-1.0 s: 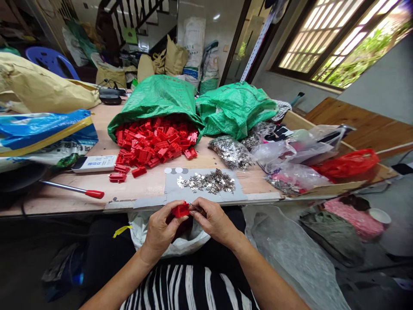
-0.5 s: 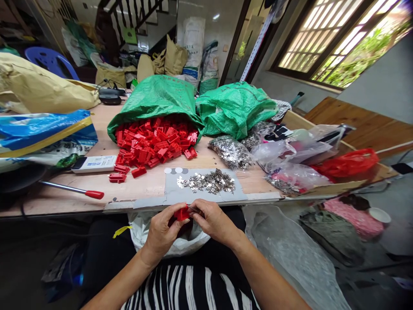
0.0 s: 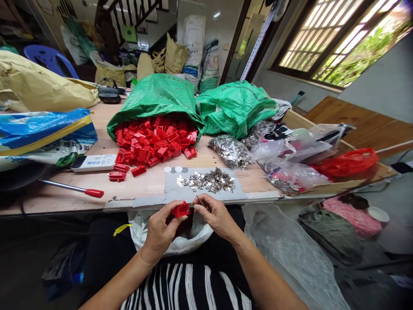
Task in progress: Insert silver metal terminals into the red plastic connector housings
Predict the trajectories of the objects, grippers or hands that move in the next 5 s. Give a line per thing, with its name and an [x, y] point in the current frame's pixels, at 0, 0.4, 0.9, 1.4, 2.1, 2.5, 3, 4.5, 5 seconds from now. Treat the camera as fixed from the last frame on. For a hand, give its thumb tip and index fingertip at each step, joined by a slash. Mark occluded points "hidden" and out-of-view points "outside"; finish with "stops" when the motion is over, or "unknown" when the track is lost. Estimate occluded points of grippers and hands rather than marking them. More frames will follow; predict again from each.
red plastic connector housing: [181, 210] [182, 211] [175, 199] [174, 196] [175, 196] [175, 197] [176, 199] [174, 208] [175, 209]
small yellow-handled metal pick: [196, 203] [197, 203] [189, 201] [184, 202] [183, 201] [184, 203] [183, 205] hidden [187, 209]
left hand: [183, 215]/[183, 203] [185, 216]/[184, 204] [177, 203]/[179, 194] [178, 201]/[181, 191] [175, 200]/[181, 193] [177, 203]/[180, 194] [176, 205]/[182, 194] [169, 203]/[173, 202] [171, 205]/[174, 205]
right hand: [194, 206]/[193, 209] [189, 209]/[195, 211] [190, 201]/[185, 200] [188, 203]/[184, 203] [185, 201]/[181, 203] [187, 203]/[185, 203] [185, 204]/[181, 204] [182, 213]/[174, 203] [178, 212]/[176, 208]

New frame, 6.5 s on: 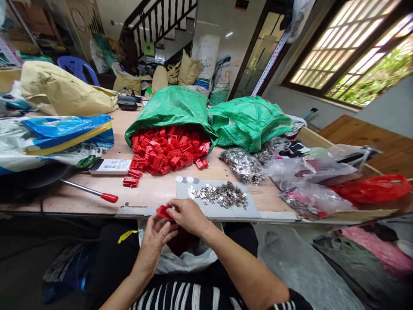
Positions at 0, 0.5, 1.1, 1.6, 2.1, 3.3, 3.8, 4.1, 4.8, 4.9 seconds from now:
red plastic connector housing: [165, 213] [181, 230] [181, 231] [182, 232] [182, 232] [191, 219] [196, 232] [193, 228] [189, 224] [189, 224]
small yellow-handled metal pick: hidden hidden hidden hidden hidden [207, 217] [211, 225] [213, 218] stops
left hand: [170, 221]/[166, 212] [181, 231]/[177, 223] [182, 233]/[178, 225] [185, 233]/[179, 225] [184, 232]/[179, 225] [196, 227]/[192, 212] [199, 239]/[199, 223] [197, 234]/[195, 224] [192, 228]/[189, 219] [193, 228]/[189, 219]
right hand: [168, 208]/[168, 212] [216, 206]/[213, 203] [220, 199]/[218, 195] [223, 202]/[220, 201] [217, 203]/[216, 203] [202, 217]/[197, 219] [201, 229]/[206, 227] [205, 219]/[207, 218] [208, 203]/[208, 204] [208, 204]/[208, 205]

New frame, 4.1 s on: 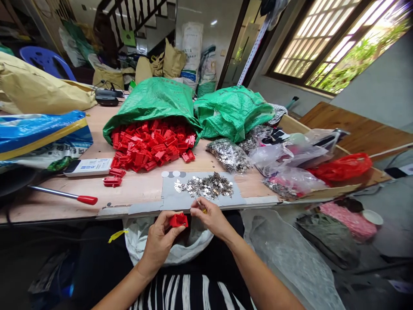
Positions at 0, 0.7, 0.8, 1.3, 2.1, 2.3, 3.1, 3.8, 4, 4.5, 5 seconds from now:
red plastic connector housing: [179, 220] [174, 217] [175, 217] [174, 213] [180, 229] [181, 229] [171, 215] [174, 207] stops
small yellow-handled metal pick: [199, 208] [197, 208] [196, 207] [194, 207] [195, 220] [197, 218] [193, 212] [189, 207] [189, 212] [193, 207] [186, 212]
left hand: [183, 225]/[181, 216] [178, 221]/[175, 212] [178, 221]/[175, 212] [176, 219]/[172, 208] [182, 234]/[180, 222] [181, 233]/[178, 221] [172, 215]/[168, 207] [172, 205]/[172, 192] [173, 205]/[173, 192] [176, 209]/[172, 195] [178, 210]/[176, 197]
right hand: [191, 210]/[194, 209] [195, 195]/[195, 196] [195, 196]/[195, 197] [182, 210]/[186, 213] [188, 231]/[188, 223] [188, 229]/[188, 222] [202, 191]/[201, 192] [185, 209]/[183, 213] [184, 214]/[182, 216] [186, 212]/[183, 204] [184, 215]/[180, 216]

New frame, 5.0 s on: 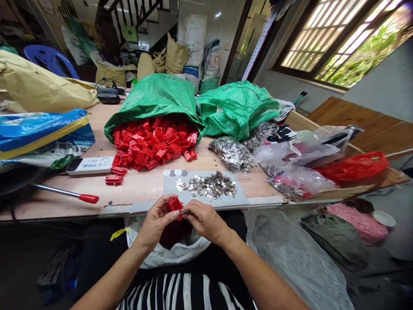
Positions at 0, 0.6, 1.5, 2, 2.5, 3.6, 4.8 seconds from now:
red plastic connector housing: [176, 207] [173, 206] [173, 200] [172, 200] [172, 211] [173, 226] hidden
small yellow-handled metal pick: [187, 213] [189, 204] [181, 205] [180, 205] [182, 212] hidden hidden
left hand: [179, 210]/[177, 196] [177, 210]/[174, 193] [176, 206]/[179, 194] [176, 206]/[178, 195] [170, 206]/[168, 209] [173, 220]/[170, 225] [171, 225]/[169, 225]
right hand: [185, 216]/[181, 217] [188, 208]/[181, 202] [185, 206]/[181, 206] [182, 207]/[179, 206] [183, 219]/[175, 204] [182, 210]/[175, 212] [150, 175]/[141, 157]

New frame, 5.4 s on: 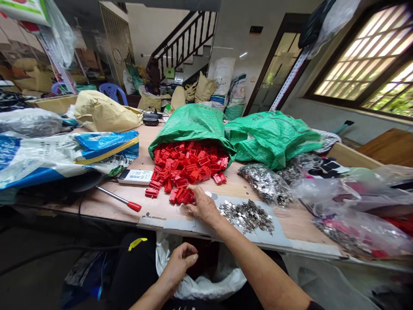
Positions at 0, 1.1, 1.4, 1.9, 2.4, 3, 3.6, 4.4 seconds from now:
red plastic connector housing: hidden [201, 247] [204, 250] [204, 250] [205, 251] [206, 244] [207, 242] [223, 244]
small yellow-handled metal pick: hidden [224, 242] hidden hidden hidden hidden hidden [235, 227]
left hand: [199, 254]/[196, 254] [201, 251]/[199, 239] [204, 255]/[201, 242] [205, 255]/[202, 241] [206, 255]/[202, 242] [207, 249]/[203, 236] [210, 244]/[207, 236] [227, 232]/[224, 235]
right hand: [190, 203]/[186, 188] [223, 248]/[220, 239] [247, 229]/[244, 228] [239, 227]/[237, 228] [236, 222]/[234, 223] [240, 221]/[238, 221] [238, 220]/[234, 220] [228, 225]/[226, 225]

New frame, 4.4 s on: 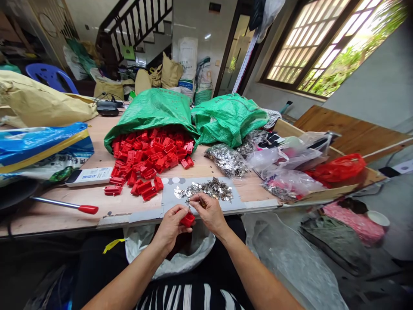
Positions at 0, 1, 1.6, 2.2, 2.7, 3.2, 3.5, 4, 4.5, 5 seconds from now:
red plastic connector housing: [187, 220] [177, 214] [179, 222] [177, 225] [178, 225] [178, 227] [177, 227] [176, 225] [177, 227] [177, 223]
small yellow-handled metal pick: [199, 202] [208, 203] [190, 219] [189, 221] [190, 222] [190, 222] [189, 222] [192, 222] stops
left hand: [190, 208]/[189, 212] [187, 219]/[180, 209] [183, 225]/[182, 216] [183, 229]/[180, 217] [183, 229]/[182, 218] [181, 230]/[181, 219] [181, 229]/[181, 219] [180, 229]/[178, 218] [182, 231]/[182, 219] [182, 228]/[181, 219]
right hand: [192, 202]/[191, 203] [203, 201]/[202, 201] [189, 222]/[186, 223] [188, 223]/[184, 223] [189, 224]/[185, 226] [188, 224]/[184, 225] [188, 223]/[182, 224] [189, 223]/[182, 222] [188, 229]/[184, 231] [190, 224]/[188, 225]

